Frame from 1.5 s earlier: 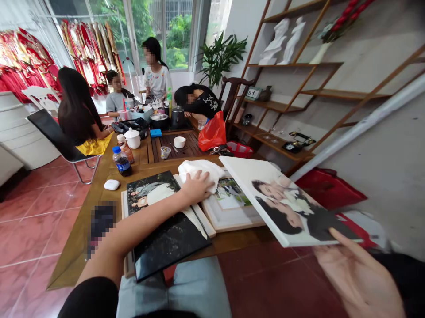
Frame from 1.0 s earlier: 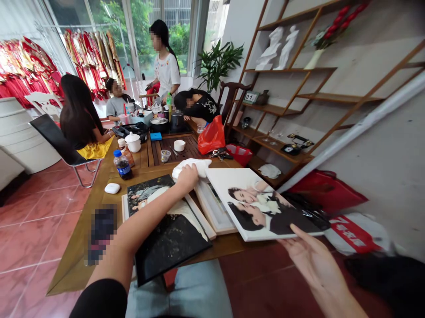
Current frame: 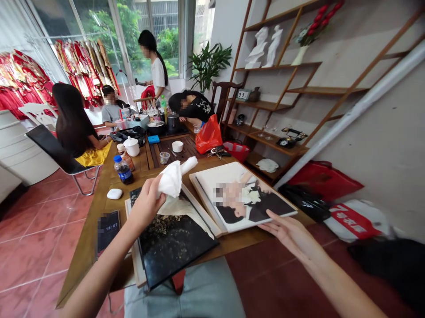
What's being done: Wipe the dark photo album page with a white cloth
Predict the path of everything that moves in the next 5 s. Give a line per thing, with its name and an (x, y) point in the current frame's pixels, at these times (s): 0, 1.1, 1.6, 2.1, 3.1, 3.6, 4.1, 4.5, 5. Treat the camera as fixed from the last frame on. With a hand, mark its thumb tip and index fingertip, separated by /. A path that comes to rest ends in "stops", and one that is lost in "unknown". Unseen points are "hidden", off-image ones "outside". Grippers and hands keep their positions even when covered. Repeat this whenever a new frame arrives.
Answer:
white cloth: (175, 177) (185, 217) (185, 217) (185, 217) (197, 236) (175, 254) (202, 244) (174, 253) (196, 241)
left hand: (162, 193)/(164, 174) (155, 218)/(159, 211) (156, 223)/(156, 209) (162, 229)/(157, 207) (158, 223)/(160, 206) (159, 223)/(160, 205) (163, 225)/(160, 206) (159, 222)/(160, 206) (158, 222)/(158, 204)
right hand: (264, 213)/(265, 212) (260, 216)/(270, 227) (259, 225)/(267, 226) unknown

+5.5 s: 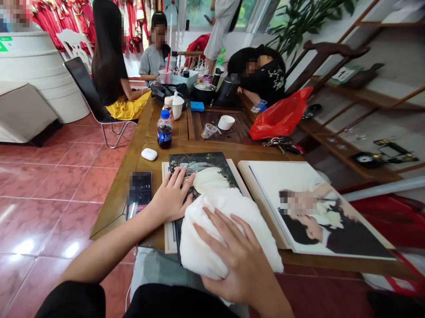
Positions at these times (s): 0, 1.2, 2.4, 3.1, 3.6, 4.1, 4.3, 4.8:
white cloth: (227, 237) (247, 236) (245, 237) (248, 234) (225, 237) (248, 234) (237, 233) (242, 218)
right hand: (207, 262)/(194, 226) (229, 253)/(219, 221) (224, 252)/(217, 223) (230, 243)/(224, 215) (204, 259)/(194, 225) (229, 241)/(224, 215) (217, 245)/(208, 216) (224, 222)/(221, 198)

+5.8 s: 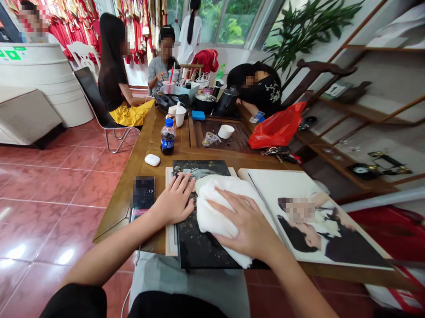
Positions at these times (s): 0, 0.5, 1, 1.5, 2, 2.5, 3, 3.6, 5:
white cloth: (230, 215) (222, 193) (222, 179) (238, 219) (243, 243) (226, 246) (248, 242) (240, 242) (235, 223)
right hand: (216, 227)/(207, 202) (208, 204)/(201, 183) (206, 185)/(206, 168) (225, 230)/(216, 205) (228, 265)/(212, 231) (213, 280)/(194, 239) (231, 257)/(221, 226) (223, 264)/(209, 229) (221, 234)/(212, 209)

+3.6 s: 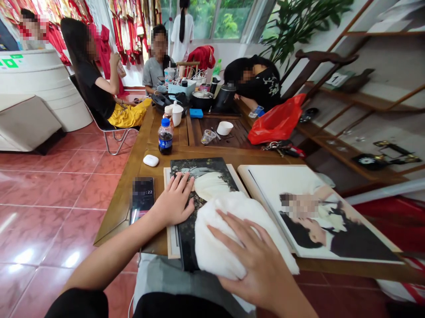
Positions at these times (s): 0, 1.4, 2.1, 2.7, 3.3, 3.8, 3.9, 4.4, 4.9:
white cloth: (240, 240) (235, 221) (234, 221) (236, 216) (231, 220) (233, 224) (232, 224) (238, 218) (233, 236)
right hand: (225, 263)/(209, 228) (222, 233)/(212, 208) (220, 235)/(211, 208) (226, 229)/(215, 204) (222, 236)/(209, 212) (223, 240)/(207, 215) (223, 241)/(207, 216) (229, 231)/(217, 208) (226, 263)/(205, 233)

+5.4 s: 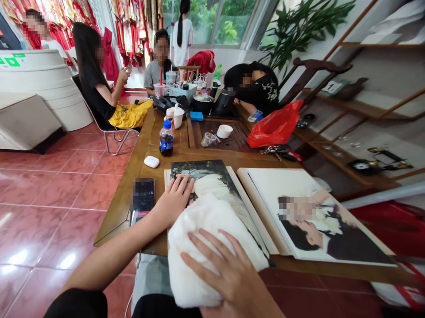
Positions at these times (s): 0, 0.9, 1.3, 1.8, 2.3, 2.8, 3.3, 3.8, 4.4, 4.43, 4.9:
white cloth: (212, 250) (247, 243) (232, 206) (215, 169) (221, 188) (233, 225) (228, 210) (224, 201) (232, 218) (232, 216) (229, 194)
right hand: (210, 290)/(183, 254) (239, 264)/(222, 234) (225, 219)/(214, 197) (203, 177)/(200, 162) (214, 203)/(202, 184) (234, 257)/(208, 230) (225, 231)/(207, 209) (217, 218)/(204, 198) (232, 241)/(210, 219) (231, 237)/(210, 216) (223, 206)/(212, 189)

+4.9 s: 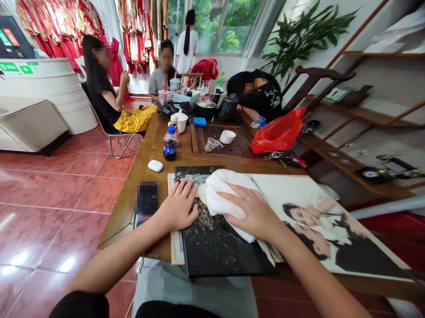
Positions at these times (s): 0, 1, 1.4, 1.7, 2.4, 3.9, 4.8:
white cloth: (232, 199) (240, 222) (226, 235) (240, 237) (228, 250) (233, 230) (230, 215)
right hand: (227, 211)/(215, 194) (235, 238)/(219, 216) (222, 268)/(197, 238) (235, 261)/(213, 233) (223, 290)/(197, 252) (224, 255)/(205, 227) (221, 232)/(205, 209)

